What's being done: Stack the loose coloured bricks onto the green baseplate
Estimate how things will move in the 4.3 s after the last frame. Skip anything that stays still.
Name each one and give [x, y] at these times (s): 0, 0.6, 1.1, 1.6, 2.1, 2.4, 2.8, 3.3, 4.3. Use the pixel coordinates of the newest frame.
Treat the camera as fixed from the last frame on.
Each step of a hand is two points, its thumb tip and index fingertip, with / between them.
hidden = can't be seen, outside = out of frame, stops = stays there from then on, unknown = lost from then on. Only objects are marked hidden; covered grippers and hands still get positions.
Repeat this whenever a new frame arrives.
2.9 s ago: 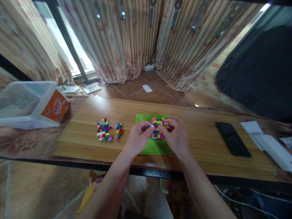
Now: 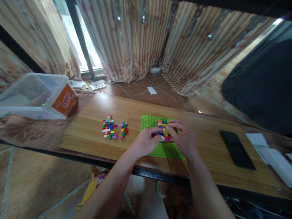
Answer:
small lilac brick: hidden hidden hidden [161, 128] [177, 122] [176, 123] stops
left hand: [161, 137]/[167, 133] [161, 137]/[167, 134] [159, 135]/[162, 129] [162, 132]/[161, 127] [158, 130]/[160, 126] [157, 131]/[158, 130] [160, 132]/[160, 132] [162, 134]/[162, 132] [163, 129]/[159, 128]
right hand: [167, 127]/[166, 128] [166, 128]/[164, 128] [168, 126]/[166, 126] [163, 128]/[160, 131] [178, 123]/[176, 126] [177, 123]/[175, 127] stops

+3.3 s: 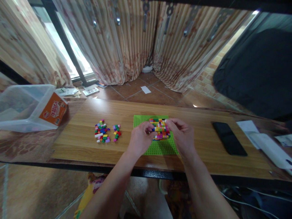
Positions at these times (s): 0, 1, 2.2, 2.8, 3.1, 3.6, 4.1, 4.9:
small lilac brick: [166, 121] [165, 122] [151, 126] [151, 126] [151, 125] [152, 125] [152, 125] hidden
left hand: [154, 133]/[154, 131] [155, 127]/[151, 127] [148, 130]/[154, 131] [150, 137]/[154, 131] [151, 138]/[154, 131] [120, 127]/[121, 125] [117, 126]/[120, 127] [150, 131]/[153, 122]
right hand: [167, 121]/[165, 124] [166, 122]/[164, 124] [152, 128]/[152, 129] [153, 130]/[150, 129] [153, 131]/[150, 129] [156, 131]/[153, 126] [164, 126]/[161, 124] [165, 125]/[161, 125]

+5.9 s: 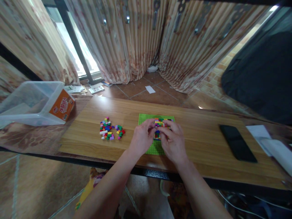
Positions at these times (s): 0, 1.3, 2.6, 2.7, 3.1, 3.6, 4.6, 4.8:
small red brick: [124, 131] [124, 131] hidden hidden [125, 129] [153, 128] [180, 129] [174, 131]
left hand: [154, 130]/[158, 122] [116, 126]/[119, 123] [122, 130]/[124, 131] [123, 131]/[124, 132] [125, 132]/[125, 132] [153, 134]/[154, 132] [156, 132]/[158, 130] [156, 132]/[158, 130]
right hand: [162, 131]/[156, 130] [153, 136]/[147, 134] [152, 136]/[146, 135] [152, 135]/[146, 135] [152, 136]/[146, 135] [152, 132]/[151, 129] [179, 130]/[177, 129] [175, 133]/[175, 131]

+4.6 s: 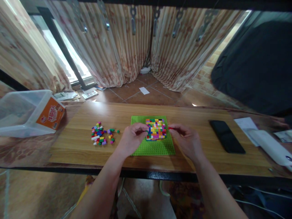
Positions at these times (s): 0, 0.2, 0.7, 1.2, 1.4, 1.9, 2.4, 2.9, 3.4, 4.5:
long white brick: [95, 137] [95, 137] [95, 137] [95, 137] [95, 137] [95, 137] [95, 137] [95, 137] [95, 137] [97, 130]
small red brick: [170, 128] [165, 131] [163, 130] [163, 130] [163, 130] [164, 130] hidden hidden hidden hidden
left hand: [148, 134]/[149, 131] [147, 133]/[149, 131] [146, 133]/[148, 131] [151, 134]/[154, 130] [155, 133]/[159, 128] [161, 133]/[165, 125] [160, 131]/[164, 124] [161, 133]/[164, 126] [119, 122]/[123, 118] [100, 131]/[100, 133]
right hand: [170, 130]/[168, 129] [166, 133]/[166, 131] [164, 133]/[166, 131] [163, 132]/[165, 131] [163, 132]/[165, 131] [164, 131]/[165, 129] [160, 129]/[165, 129] [161, 130]/[164, 129] [165, 131]/[166, 129] [150, 135]/[148, 137]

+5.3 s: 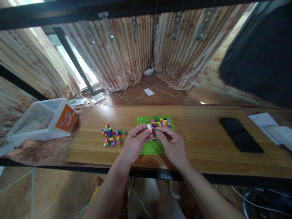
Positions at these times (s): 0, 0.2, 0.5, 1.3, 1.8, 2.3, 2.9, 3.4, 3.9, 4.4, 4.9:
long white brick: [149, 127] [150, 128] [150, 127] [157, 129] [159, 131] [160, 131] [161, 131] [156, 128] [157, 129] [148, 128] [161, 142]
small green brick: [155, 130] [156, 130] [162, 129] [165, 131] [165, 131] hidden hidden hidden hidden hidden hidden
left hand: [153, 131]/[152, 129] [157, 133]/[155, 134] [157, 131]/[155, 134] [163, 134]/[164, 134] [165, 136]/[165, 137] [165, 136]/[166, 137] [164, 136]/[166, 137] [159, 130]/[162, 132] [162, 133]/[161, 134] [150, 132]/[151, 126] [163, 145]/[169, 137]
right hand: [157, 133]/[154, 132] [157, 132]/[155, 134] [164, 130]/[161, 130] [166, 132]/[165, 132] [167, 131]/[165, 132] [168, 131]/[167, 129] [167, 129]/[168, 128] [161, 132]/[160, 130] [162, 133]/[160, 135] [166, 131]/[163, 130] [165, 131]/[162, 130]

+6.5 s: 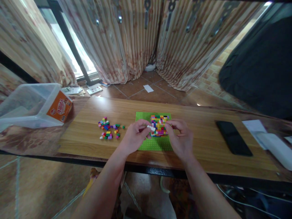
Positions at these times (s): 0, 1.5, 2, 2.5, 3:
long white brick: [152, 128] [158, 128] stops
right hand: [167, 125]/[165, 125] [165, 125]/[166, 119] [162, 125]/[164, 119] stops

